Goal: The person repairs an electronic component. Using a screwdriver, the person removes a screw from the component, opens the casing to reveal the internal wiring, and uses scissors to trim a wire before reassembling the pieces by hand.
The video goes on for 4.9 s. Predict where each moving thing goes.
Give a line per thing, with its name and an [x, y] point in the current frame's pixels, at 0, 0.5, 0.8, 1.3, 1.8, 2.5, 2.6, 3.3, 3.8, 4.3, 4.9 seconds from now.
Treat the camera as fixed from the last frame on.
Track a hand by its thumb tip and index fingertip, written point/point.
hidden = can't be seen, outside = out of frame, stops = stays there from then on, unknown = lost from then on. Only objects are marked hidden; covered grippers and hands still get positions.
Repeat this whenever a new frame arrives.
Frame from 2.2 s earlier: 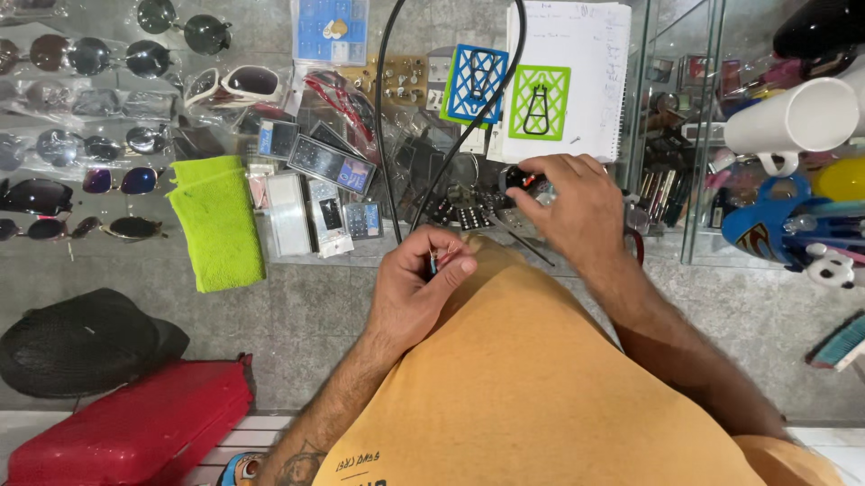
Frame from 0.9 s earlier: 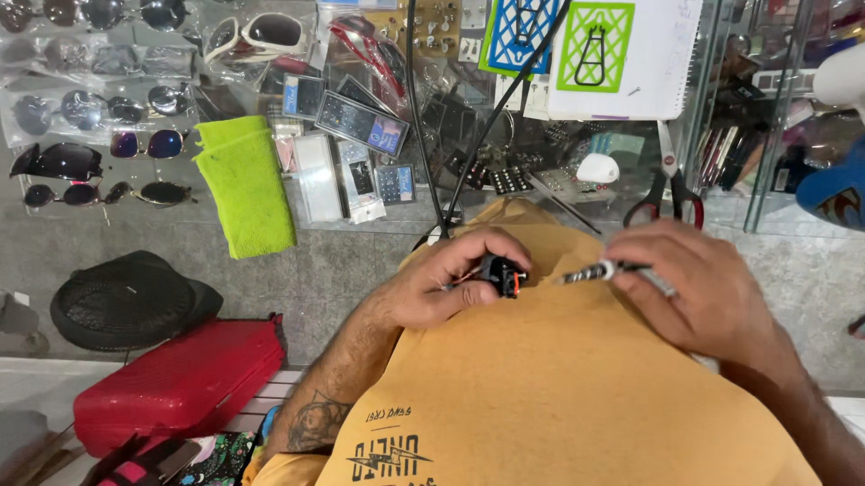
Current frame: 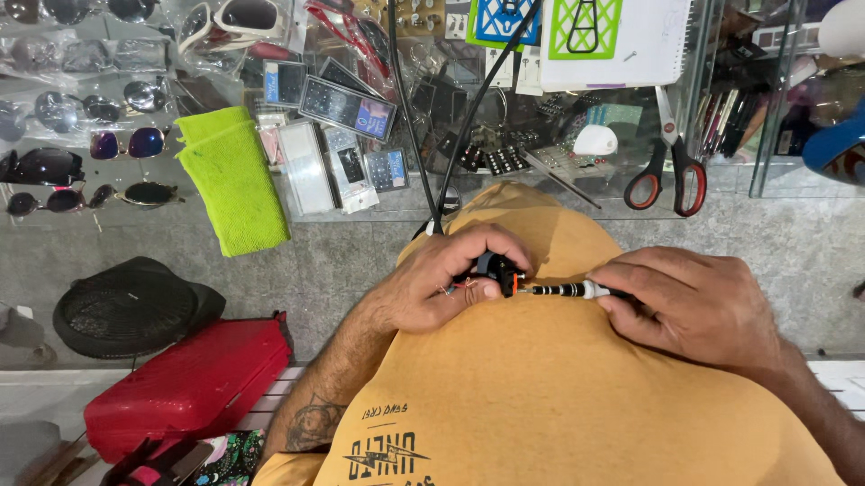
black round plug connector with orange tab: [497, 274] [506, 277] [512, 271] [514, 265] [513, 247] [509, 255] [509, 255] [513, 257] [516, 260] stops
black and silver precision screwdriver: [587, 290] [597, 293] [595, 281] [600, 270] [600, 259] [594, 269] [594, 269] [594, 266] [595, 267] [594, 265] [598, 259]
left hand: [503, 287]/[523, 263] [509, 289]/[528, 269] [513, 284]/[530, 262] [520, 283]/[527, 250] [518, 264]/[528, 226] [511, 266]/[521, 232] [511, 265]/[523, 234] [514, 269]/[525, 236] [515, 269]/[528, 239] [520, 272]/[530, 238] [521, 266]/[534, 238]
right hand: [607, 287]/[598, 277] [612, 292]/[613, 283] [605, 285]/[611, 274] [609, 277]/[603, 258] [607, 265]/[605, 248] [599, 269]/[596, 264] [599, 271]/[594, 265] [587, 280]/[605, 257] [593, 278]/[607, 254] [592, 278]/[619, 259] [597, 273]/[610, 247]

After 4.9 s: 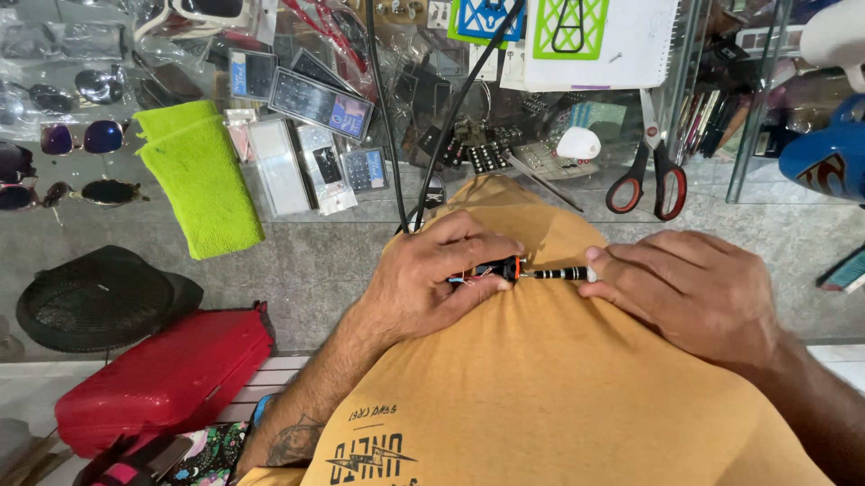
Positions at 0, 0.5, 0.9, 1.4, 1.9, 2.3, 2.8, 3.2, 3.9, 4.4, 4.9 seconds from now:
black round plug connector with orange tab: [504, 269] [497, 263] [501, 262] [499, 263] [503, 259] [501, 253] [503, 253] [501, 253] [503, 252] [506, 250] [509, 248]
black and silver precision screwdriver: [582, 273] [577, 263] [581, 265] [578, 265] [579, 264] [579, 257] [583, 259] [583, 259] [585, 258] [589, 255] [592, 252]
black cable with exposed colored wires: [387, 131] [385, 130] [386, 128] [385, 126] [386, 123] [384, 120] [386, 123] [386, 123] [385, 109] [384, 111] [381, 105]
left hand: [504, 279]/[518, 250] [497, 274]/[509, 243] [500, 270]/[513, 242] [500, 273]/[512, 244] [504, 269]/[516, 243] [503, 265]/[511, 236] [505, 265]/[516, 235] [504, 267]/[513, 235] [505, 265]/[514, 233] [509, 259]/[517, 232] [510, 258]/[520, 229]
right hand: [581, 284]/[595, 259] [576, 281]/[585, 251] [577, 271]/[590, 249] [570, 285]/[586, 255] [581, 259]/[593, 255] [577, 276]/[591, 244] [584, 259]/[594, 248] [584, 271]/[599, 244] [576, 270]/[591, 243] [575, 276]/[598, 230] [574, 262]/[607, 237]

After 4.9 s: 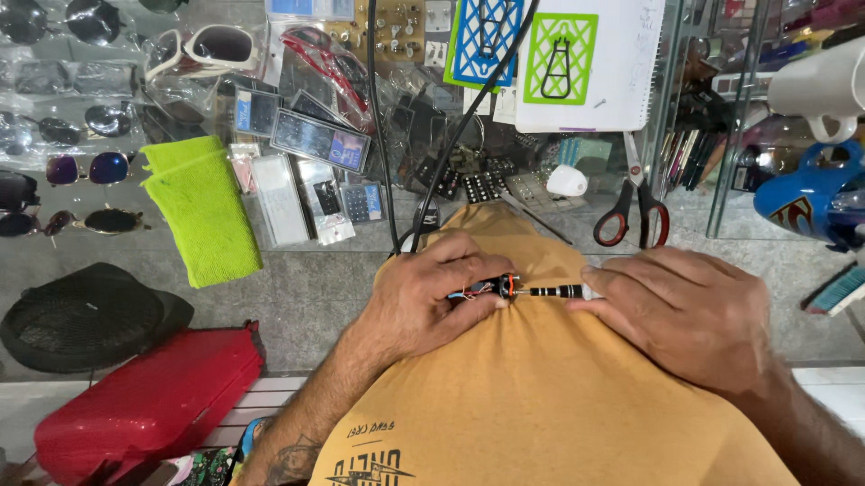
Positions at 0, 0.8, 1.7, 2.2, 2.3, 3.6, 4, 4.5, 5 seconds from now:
black and silver precision screwdriver: [580, 292] [582, 291] [578, 289] [580, 294] [579, 296] [579, 296] [583, 270] [597, 287] [556, 273]
right hand: [563, 300]/[593, 278] [561, 313]/[595, 276] [571, 287]/[589, 280] [573, 300]/[592, 276] [576, 296]/[596, 285] [572, 309]/[603, 290] [588, 279]/[588, 258] [574, 301]/[583, 270] [518, 296]/[529, 286]

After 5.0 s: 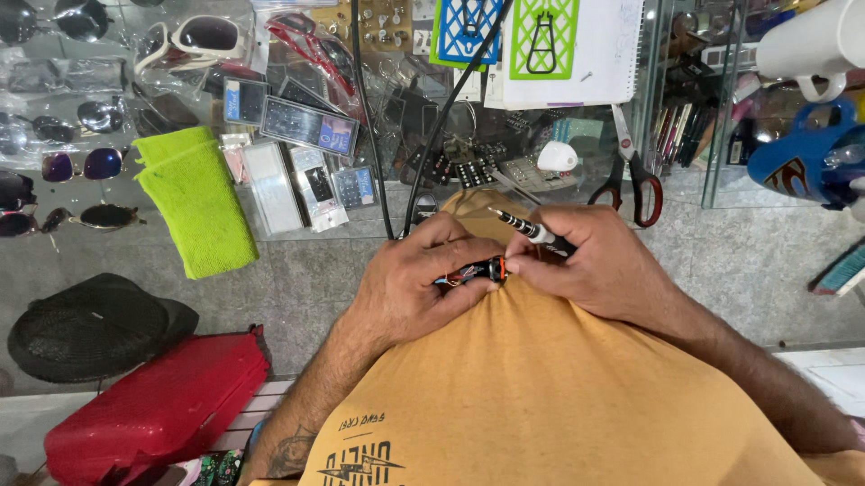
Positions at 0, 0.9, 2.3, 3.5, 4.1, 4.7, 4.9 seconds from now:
black round plug connector with orange tab: [491, 269] [488, 268] [476, 261] [480, 234] [486, 240] [499, 226] [500, 225]
black and silver precision screwdriver: [541, 235] [519, 244] [585, 125] [598, 127] stops
black cable with exposed colored wires: [372, 139] [372, 134] [368, 134] [367, 128] [369, 133] [368, 119] [368, 120]
left hand: [493, 282]/[500, 251] [490, 280]/[494, 255] [489, 274]/[493, 236] [492, 244]/[482, 217] [498, 249]/[486, 219] [490, 244]/[480, 210] [490, 246]/[480, 229]
right hand: [507, 266]/[518, 257] [509, 260]/[504, 241] [573, 126]/[578, 120] [491, 248]/[495, 225] [496, 263]/[495, 224] [498, 251]/[521, 200] [501, 248]/[523, 202]

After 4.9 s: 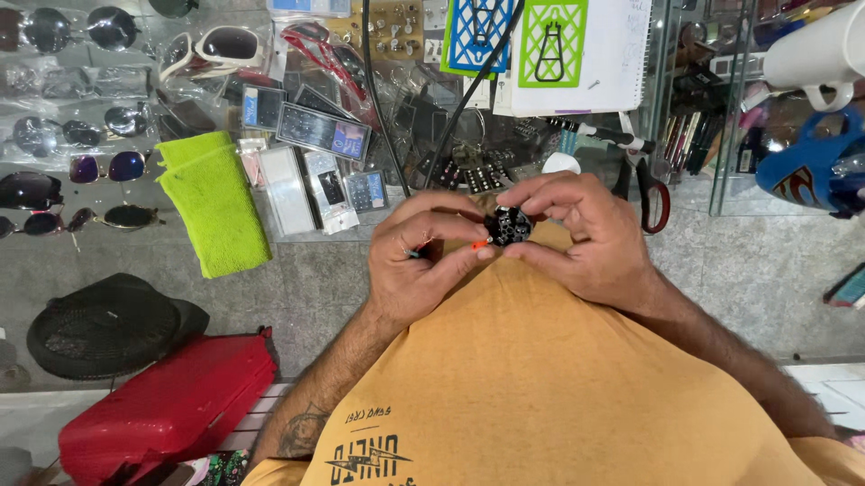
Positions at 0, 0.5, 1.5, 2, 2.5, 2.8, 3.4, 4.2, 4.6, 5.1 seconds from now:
black round plug connector with orange tab: [507, 227] [511, 228] [531, 198] [520, 206] [522, 211] [521, 215] [520, 222] [516, 227] [511, 236] [511, 238]
left hand: [496, 246]/[486, 230] [492, 247]/[486, 233] [451, 217]/[472, 185] [459, 216]/[479, 161] [486, 233]/[498, 203] [484, 233]/[496, 203] [475, 227]/[496, 194] [480, 227]/[497, 215] [481, 231]/[490, 220] [486, 247]/[489, 231]
right hand: [508, 250]/[529, 205] [520, 247]/[538, 209] [538, 223]/[560, 176] [529, 226]/[548, 182] [532, 234]/[551, 187] [532, 241]/[548, 192] [526, 245]/[531, 186] [522, 250]/[529, 188] [518, 260]/[520, 197] [511, 270]/[511, 202]

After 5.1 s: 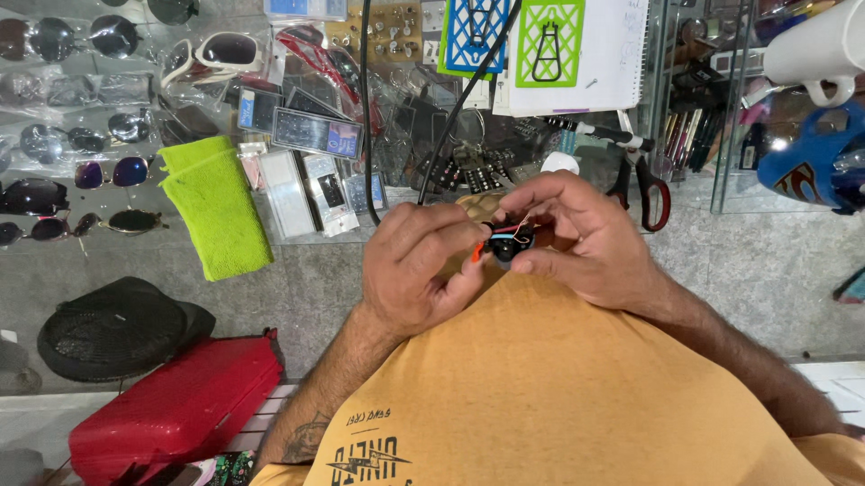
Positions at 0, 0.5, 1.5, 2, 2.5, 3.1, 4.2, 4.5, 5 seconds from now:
black round plug connector with orange tab: [508, 240] [496, 239] [426, 347] [397, 370] [369, 353] [361, 339] [384, 360] [385, 354] [384, 345]
black cable with exposed colored wires: [366, 128] [364, 134] [370, 205] [342, 212] [336, 215] [320, 204] [318, 246] [325, 238] [323, 236]
left hand: [483, 250]/[486, 233] [464, 242]/[480, 225] [434, 376]/[433, 320] [401, 396]/[411, 346] [376, 386]/[379, 327] [368, 377]/[372, 317] [403, 389]/[389, 341] [402, 386]/[398, 326] [397, 376]/[384, 329]
right hand: [510, 272]/[509, 204] [486, 265]/[497, 189] [449, 280]/[432, 267] [408, 297]/[410, 306] [424, 219]/[415, 213] [384, 331]/[369, 324] [405, 349]/[394, 351] [411, 333]/[405, 340] [396, 312]/[390, 316]

